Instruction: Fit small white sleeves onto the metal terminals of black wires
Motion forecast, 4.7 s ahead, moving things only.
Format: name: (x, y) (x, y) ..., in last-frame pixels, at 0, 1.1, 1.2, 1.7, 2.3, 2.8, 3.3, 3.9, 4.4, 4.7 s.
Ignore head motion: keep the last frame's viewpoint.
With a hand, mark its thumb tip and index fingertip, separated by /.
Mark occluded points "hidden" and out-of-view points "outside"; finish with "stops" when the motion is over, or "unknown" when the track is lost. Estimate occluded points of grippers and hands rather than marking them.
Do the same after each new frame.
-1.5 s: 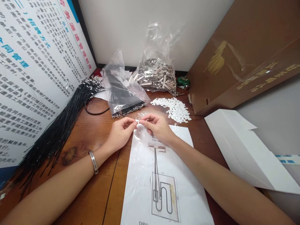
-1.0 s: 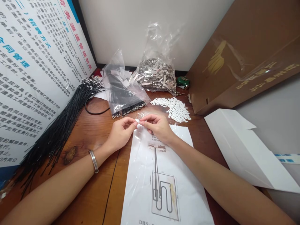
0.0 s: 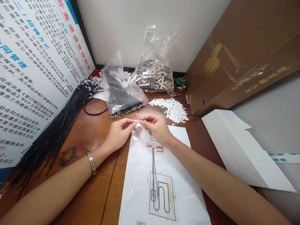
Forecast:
black wire with metal terminal: hidden hidden hidden hidden hidden hidden hidden hidden (130, 111) (136, 120)
left hand: (137, 124)/(137, 125) (80, 101)/(70, 108) (81, 100)/(69, 107) (117, 116)/(117, 114) (122, 114)/(124, 109) (127, 110)/(128, 102) (129, 112)/(129, 104) (130, 112)/(127, 105) (129, 112)/(126, 103) (130, 112)/(128, 109)
right hand: (138, 121)/(140, 121) (166, 113)/(165, 113) (166, 113)/(165, 113) (167, 110)/(165, 111) (135, 118)/(136, 117) (135, 112)/(134, 111) (134, 109)/(132, 110) (134, 108)/(133, 110) (140, 116)/(138, 118) (160, 133)/(160, 138)

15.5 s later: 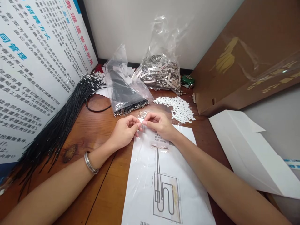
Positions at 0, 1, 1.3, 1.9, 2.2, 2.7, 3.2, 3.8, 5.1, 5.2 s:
black wire with metal terminal: (108, 173) (109, 172) (109, 172) (130, 143) hidden hidden hidden hidden hidden hidden
small flat metal tool: hidden hidden hidden hidden hidden hidden (165, 105) (164, 104) (145, 119) (145, 118)
left hand: (144, 124)/(140, 127) (143, 121)/(139, 124) (144, 121)/(140, 123) (146, 127)/(148, 125) (117, 101)/(120, 99) (103, 99)/(101, 95) (126, 117)/(125, 113) (130, 112)/(125, 111) (131, 113)/(131, 105) (132, 113)/(131, 105)
right hand: (141, 122)/(146, 125) (140, 121)/(143, 124) (142, 118)/(145, 121) (178, 99)/(175, 105) (174, 99)/(174, 100) (163, 103)/(167, 100) (160, 105)/(162, 101) (158, 105)/(161, 101) (143, 120)/(140, 118) (143, 120)/(140, 118)

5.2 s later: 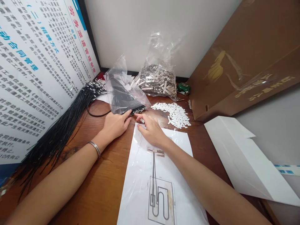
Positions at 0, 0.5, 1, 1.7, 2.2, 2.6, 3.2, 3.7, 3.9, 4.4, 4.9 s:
small flat metal tool: (142, 124) hidden hidden hidden (140, 122) (143, 119) (143, 119) (143, 118) (144, 116) stops
left hand: (130, 118)/(130, 111) (131, 118)/(130, 112) (131, 114)/(130, 112) (131, 114)/(131, 114) (127, 112)/(129, 109) (135, 112)/(137, 107) (133, 106)/(136, 105) (133, 107)/(135, 109) stops
right hand: (140, 125)/(137, 123) (139, 126)/(135, 122) (138, 126)/(134, 122) (139, 126)/(135, 121) (139, 126)/(135, 120) (142, 120)/(140, 116) (141, 121)/(139, 116) (141, 121)/(139, 117) (143, 119)/(140, 117) (145, 118)/(143, 114) (144, 119)/(142, 113)

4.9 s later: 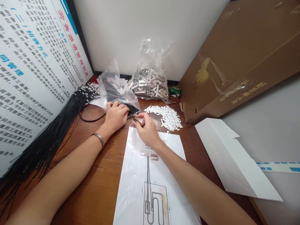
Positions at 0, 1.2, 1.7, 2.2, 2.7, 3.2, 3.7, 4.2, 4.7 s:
black wire with metal terminal: hidden hidden hidden hidden (120, 183) (121, 180) (121, 180) (119, 176) (116, 177)
small white sleeve: hidden hidden hidden hidden hidden hidden (143, 112) (132, 123) (133, 124)
small flat metal tool: (139, 120) (135, 125) (137, 123) (140, 121) hidden hidden hidden hidden hidden
left hand: (128, 111)/(129, 112) (129, 110)/(130, 111) (144, 125)/(150, 126) unknown
right hand: (138, 122)/(136, 117) (136, 128)/(131, 123) (135, 126)/(131, 125) (139, 123)/(135, 119) (163, 114)/(160, 114) (158, 114)/(157, 115) (144, 113)/(143, 114) (134, 124)/(136, 123) (134, 125)/(133, 122)

